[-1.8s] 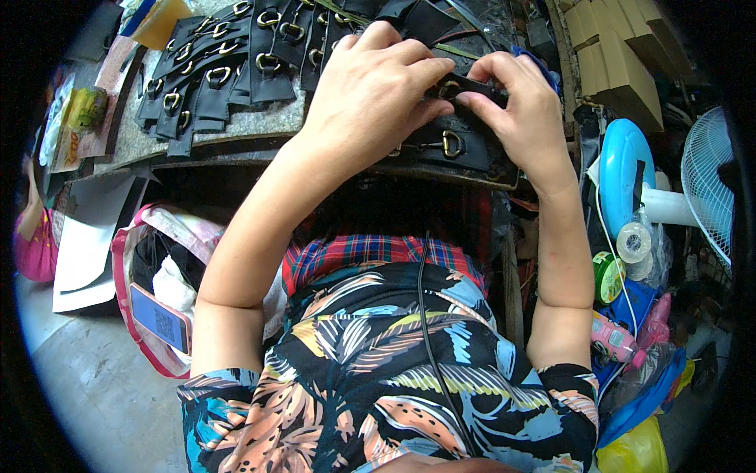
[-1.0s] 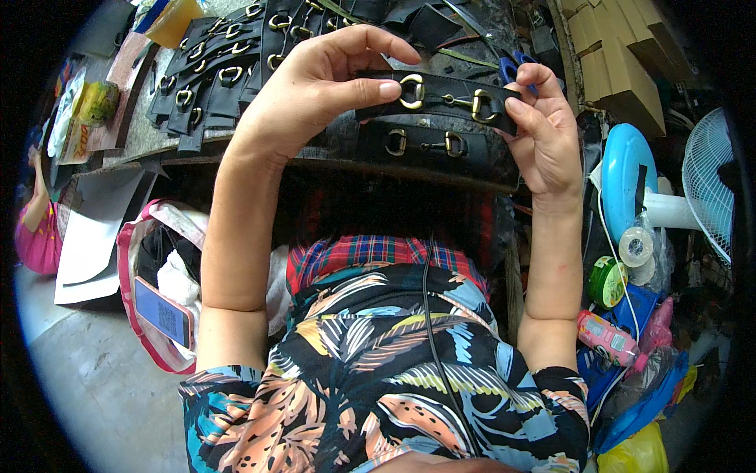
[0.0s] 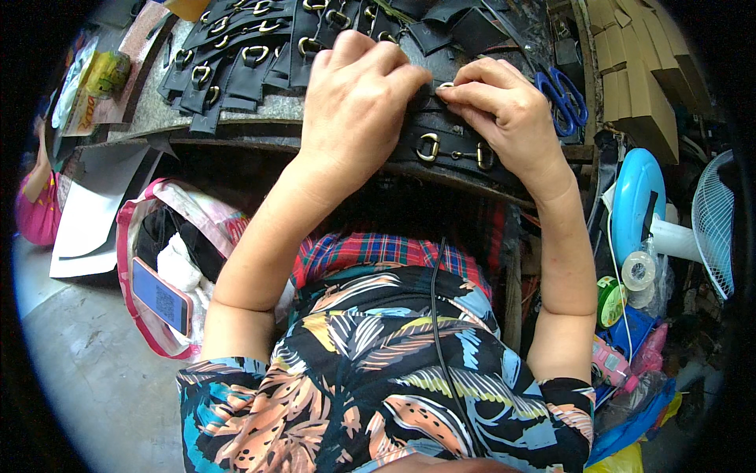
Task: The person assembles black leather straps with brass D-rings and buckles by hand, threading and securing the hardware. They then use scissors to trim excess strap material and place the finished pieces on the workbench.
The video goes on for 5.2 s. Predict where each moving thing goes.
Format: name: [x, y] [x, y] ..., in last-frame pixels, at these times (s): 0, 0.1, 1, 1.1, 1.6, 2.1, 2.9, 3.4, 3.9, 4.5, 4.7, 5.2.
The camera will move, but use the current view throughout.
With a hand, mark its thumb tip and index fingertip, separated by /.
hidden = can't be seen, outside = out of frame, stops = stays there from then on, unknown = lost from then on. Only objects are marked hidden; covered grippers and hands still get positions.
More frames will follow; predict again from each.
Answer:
black leather strap with brass horsebit buckle: [435, 95] [432, 94] [438, 86] [439, 88] [472, 101] [465, 100] [467, 105] [471, 104] [470, 103] stops
left hand: [408, 90]/[422, 79] [386, 83]/[392, 71] [398, 73]/[407, 62] [402, 73]/[414, 61] [425, 100]/[453, 82] [408, 98]/[435, 86] [431, 112]/[447, 90] [433, 109]/[446, 89] [432, 106]/[428, 94] [415, 110]/[430, 92] [416, 110]/[429, 91] [420, 106]/[432, 88]
right hand: [452, 106]/[447, 94] [451, 105]/[448, 93] [458, 101]/[448, 82] [462, 101]/[453, 80] [513, 119]/[518, 102] [508, 123]/[506, 104] [494, 125]/[505, 105] [499, 125]/[505, 116] [504, 127]/[512, 123] [482, 113]/[472, 92] [506, 109]/[498, 90] [504, 109]/[494, 96]

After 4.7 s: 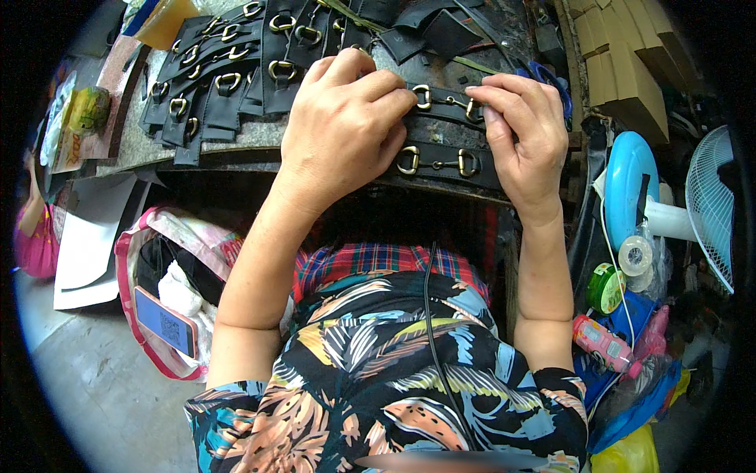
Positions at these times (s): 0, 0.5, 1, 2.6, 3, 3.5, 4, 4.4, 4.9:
right hand: [485, 110]/[474, 93] [483, 110]/[472, 98] [443, 126]/[450, 101] unknown

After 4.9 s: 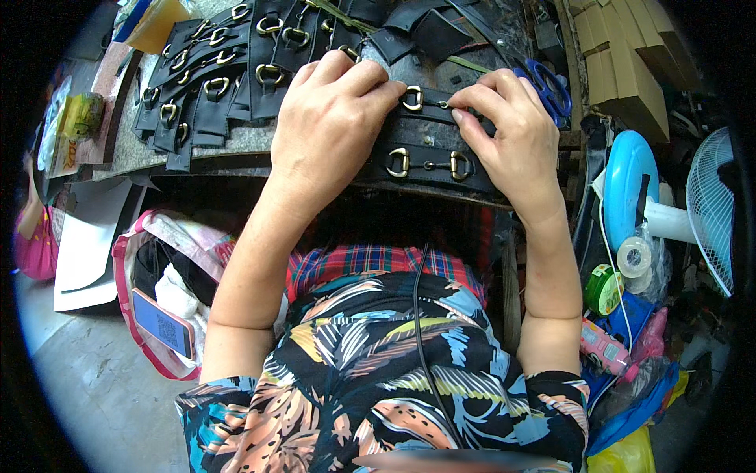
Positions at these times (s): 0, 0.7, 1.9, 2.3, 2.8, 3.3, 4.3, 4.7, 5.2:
black leather strap with brass horsebit buckle: [435, 105] [447, 119] [423, 156] [432, 163] [433, 162] [425, 87] [423, 97] [425, 101] [426, 104]
left hand: [386, 106]/[395, 86] [383, 103]/[383, 80] [371, 149]/[364, 123] [359, 158]/[371, 123] [364, 152]/[371, 121] [363, 76]/[366, 57] [396, 130]/[390, 97] [396, 133]/[392, 102] [399, 136]/[395, 102]
right hand: [455, 115]/[458, 102] [507, 125]/[523, 95] [481, 157]/[509, 121] [510, 164]/[523, 123] [506, 150]/[522, 122] [489, 95]/[496, 74] [460, 105]/[436, 85] [461, 114]/[446, 101] [466, 112]/[450, 95]

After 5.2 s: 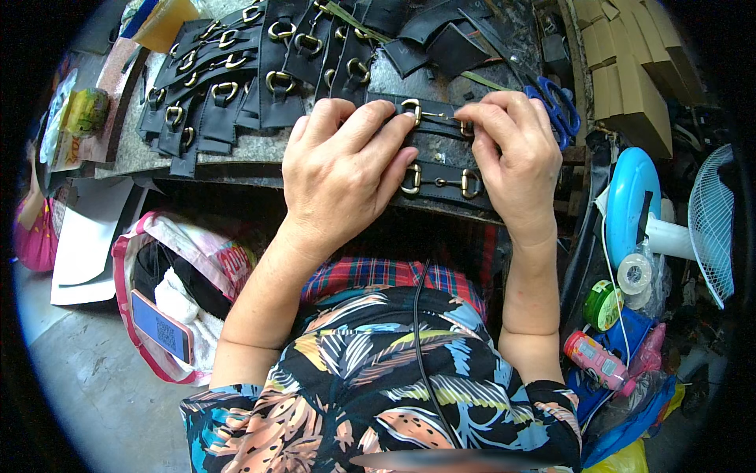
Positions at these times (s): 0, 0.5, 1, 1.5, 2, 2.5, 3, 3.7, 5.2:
black leather strap with brass horsebit buckle: [439, 182] [439, 182] [439, 182] [439, 182] [437, 172] [438, 173] [435, 172] [436, 165] [453, 169]
left hand: [408, 151]/[405, 117] [407, 140]/[409, 109] [405, 141]/[405, 111] [407, 135]/[407, 109] [402, 129]/[407, 102] [380, 182]/[398, 157] [368, 164]/[369, 133] [372, 155]/[375, 130] [411, 189]/[420, 137]
right hand: [475, 129]/[460, 112] [493, 147]/[468, 132] [466, 136]/[444, 112] [487, 150]/[466, 134] [468, 180]/[460, 170] [491, 189]/[484, 173] [492, 172]/[497, 151] [487, 164]/[500, 143] [493, 174]/[500, 142]

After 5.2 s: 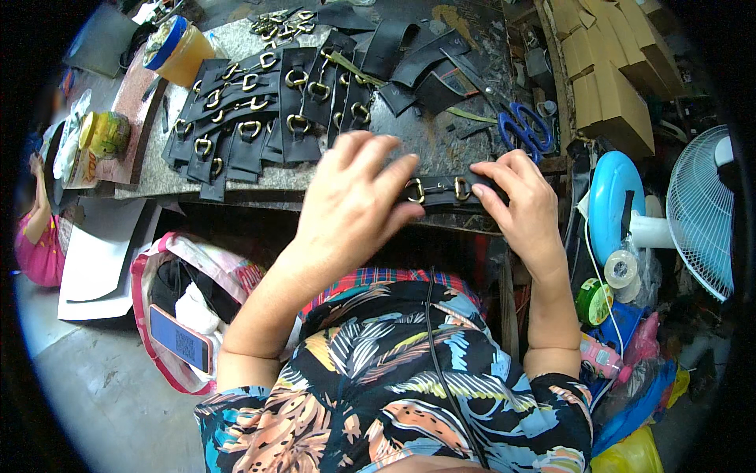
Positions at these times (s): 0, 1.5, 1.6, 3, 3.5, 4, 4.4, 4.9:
black leather strap with brass horsebit buckle: [438, 189] [362, 109] [361, 110] [345, 120] stops
blue-handled scissors: [500, 109] [500, 109] [500, 109] [500, 109] [500, 109] [500, 109] [478, 35] [505, 43]
plain black leather strap: [438, 91] [425, 119] [421, 131] [457, 180] [444, 153] [439, 151] [450, 150] [451, 165]
left hand: [405, 208]/[410, 164] [356, 145]/[377, 106] [358, 141]/[379, 99] [432, 189]/[439, 144] [411, 180]/[416, 137] [398, 172]/[397, 163] [405, 166]/[413, 133] [415, 158]/[424, 129]
right hand: [475, 191]/[480, 162] [429, 133]/[431, 98] [422, 133]/[427, 105] [490, 154]/[495, 115] [476, 143]/[482, 126] [479, 145]/[493, 127] [514, 69]/[516, 56] [509, 65]/[512, 57]

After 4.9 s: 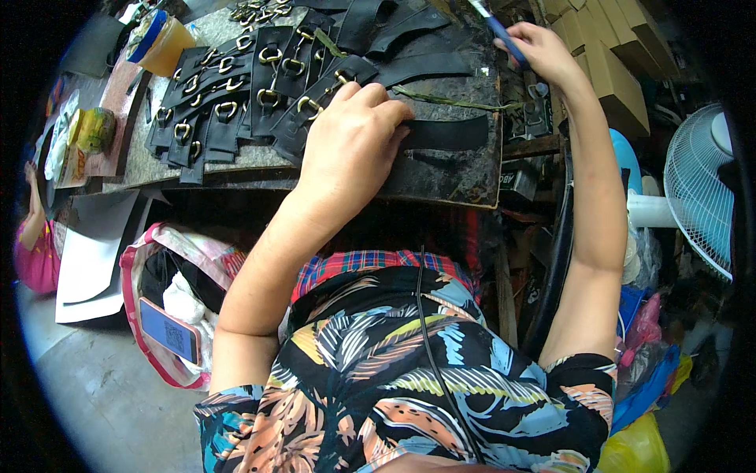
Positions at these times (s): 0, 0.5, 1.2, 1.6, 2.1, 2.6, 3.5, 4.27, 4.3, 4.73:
blue-handled scissors: [491, 20] [522, 108] [495, 176] [520, 172] [538, 116] [492, 210] [481, 207] [533, 113] [536, 110] [509, 99]
plain black leather strap: [435, 134] [438, 129] [413, 142] [419, 125] [460, 153] [417, 112] [410, 113] [431, 125] [435, 123] [455, 152]
left hand: [401, 134]/[408, 104] [435, 133]/[442, 129] [406, 110]/[408, 98] [407, 100]/[406, 89] [434, 159]/[441, 100] [414, 114]/[414, 107] [404, 85]/[419, 107] [397, 95]/[403, 92] [388, 94]/[396, 93] [428, 156]/[442, 103]
right hand: [497, 42]/[500, 35] [462, 160]/[489, 116] [471, 224]/[480, 199] [521, 229]/[503, 196] [479, 166]/[499, 131] [510, 263]/[489, 239] [479, 257]/[481, 239] [475, 173]/[492, 140] [479, 168]/[496, 136] [467, 164]/[486, 127]

